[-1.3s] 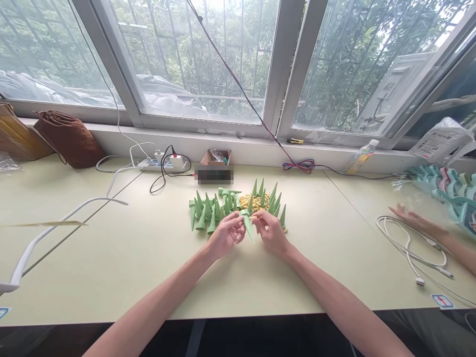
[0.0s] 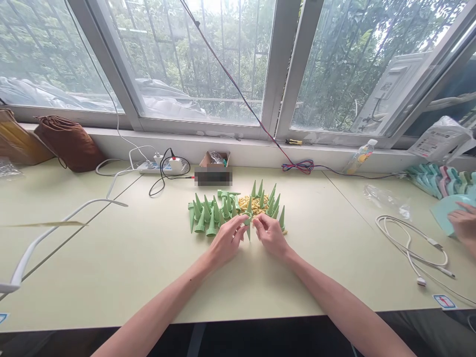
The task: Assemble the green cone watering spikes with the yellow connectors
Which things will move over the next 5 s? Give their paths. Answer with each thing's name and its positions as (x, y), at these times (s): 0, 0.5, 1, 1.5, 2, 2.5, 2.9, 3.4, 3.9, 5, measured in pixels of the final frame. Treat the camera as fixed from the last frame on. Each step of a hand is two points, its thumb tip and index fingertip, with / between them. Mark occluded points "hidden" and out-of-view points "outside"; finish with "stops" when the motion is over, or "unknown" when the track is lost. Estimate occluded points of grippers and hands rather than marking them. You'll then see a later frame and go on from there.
left hand: (248, 230)/(251, 220) (241, 212)/(247, 233) (244, 218)/(250, 234) (250, 234)/(247, 228) (247, 232)/(251, 225) (247, 224)/(246, 213) (245, 215)/(252, 239) (250, 227)/(249, 236) (243, 229)/(251, 222) (246, 220)/(246, 230)

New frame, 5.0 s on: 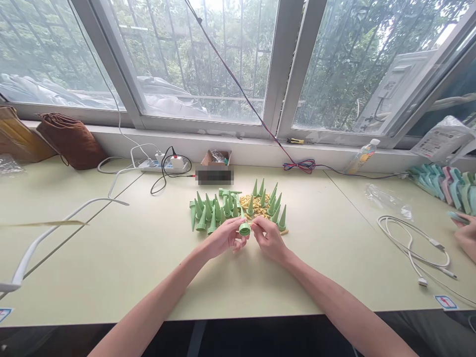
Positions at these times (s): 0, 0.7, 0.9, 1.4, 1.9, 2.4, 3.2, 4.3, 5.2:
green cone watering spike: (245, 229) (246, 228) (245, 226) (249, 223) (250, 221) (250, 230) (249, 227) (249, 241) (248, 239)
yellow connector: (251, 224) (250, 227) (251, 226) (253, 221) (254, 219) (253, 223) (253, 221) (254, 233) (254, 234)
left hand: (247, 219)/(247, 229) (248, 225)/(244, 236) (248, 227)/(240, 237) (247, 227)/(255, 216) (249, 216)/(250, 230) (251, 226)/(252, 227) (252, 226)/(252, 220) (251, 226)/(250, 223) (239, 221)/(244, 216)
right hand: (252, 224)/(254, 234) (254, 225)/(257, 236) (253, 224)/(259, 235) (254, 220)/(259, 232) (257, 218)/(257, 228) (255, 221)/(259, 232) (254, 219)/(260, 232) (257, 215)/(256, 217) (259, 216)/(251, 214)

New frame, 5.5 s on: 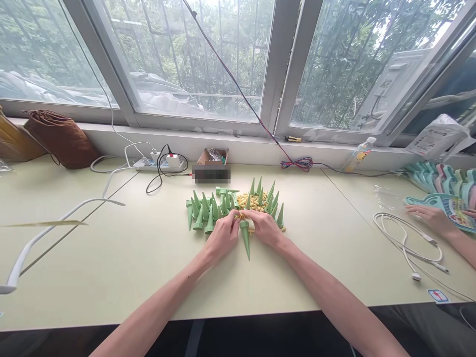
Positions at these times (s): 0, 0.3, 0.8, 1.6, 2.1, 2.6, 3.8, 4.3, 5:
green cone watering spike: (246, 237) (246, 237) (246, 237) (246, 237) (246, 237) (246, 237) (246, 238) (246, 235) (238, 230)
small yellow valve screw: (242, 213) (243, 215) (241, 215) (246, 214) (246, 216) (246, 216) (253, 215) (256, 212) (256, 211)
left hand: (239, 220)/(243, 218) (240, 221)/(243, 219) (241, 221)/(243, 220) (244, 219)/(244, 217) (244, 219)/(243, 224) (244, 219)/(241, 227) (247, 225)/(246, 225) (249, 223)/(245, 223) (244, 216)/(242, 217)
right hand: (253, 219)/(238, 213) (252, 219)/(240, 215) (250, 221)/(241, 222) (252, 216)/(248, 217) (248, 220)/(246, 219) (250, 217)/(248, 220) (255, 211)/(255, 218) stops

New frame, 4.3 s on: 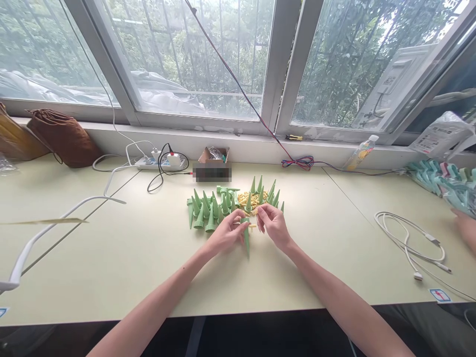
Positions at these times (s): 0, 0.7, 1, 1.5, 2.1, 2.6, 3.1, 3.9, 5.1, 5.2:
green cone watering spike: (246, 233) (238, 228) (238, 224) (238, 224) (236, 219) stops
yellow connector: (252, 226) (247, 223) (246, 222) (247, 220) (242, 214) stops
small yellow valve screw: (257, 210) (257, 210) (256, 210) (255, 210) (253, 211) (250, 213) stops
left hand: (250, 222)/(246, 222) (245, 215)/(243, 215) (246, 216)/(242, 215) (246, 218)/(242, 213) (245, 216)/(240, 205) (246, 216)/(241, 206) (246, 217)/(241, 205) (246, 216)/(243, 207) stops
right hand: (258, 207)/(257, 215) (259, 207)/(258, 215) (258, 208)/(258, 213) (258, 209)/(257, 211) (257, 210)/(256, 210) (253, 214)/(253, 214) (253, 215)/(252, 216) (250, 219)/(251, 218) stops

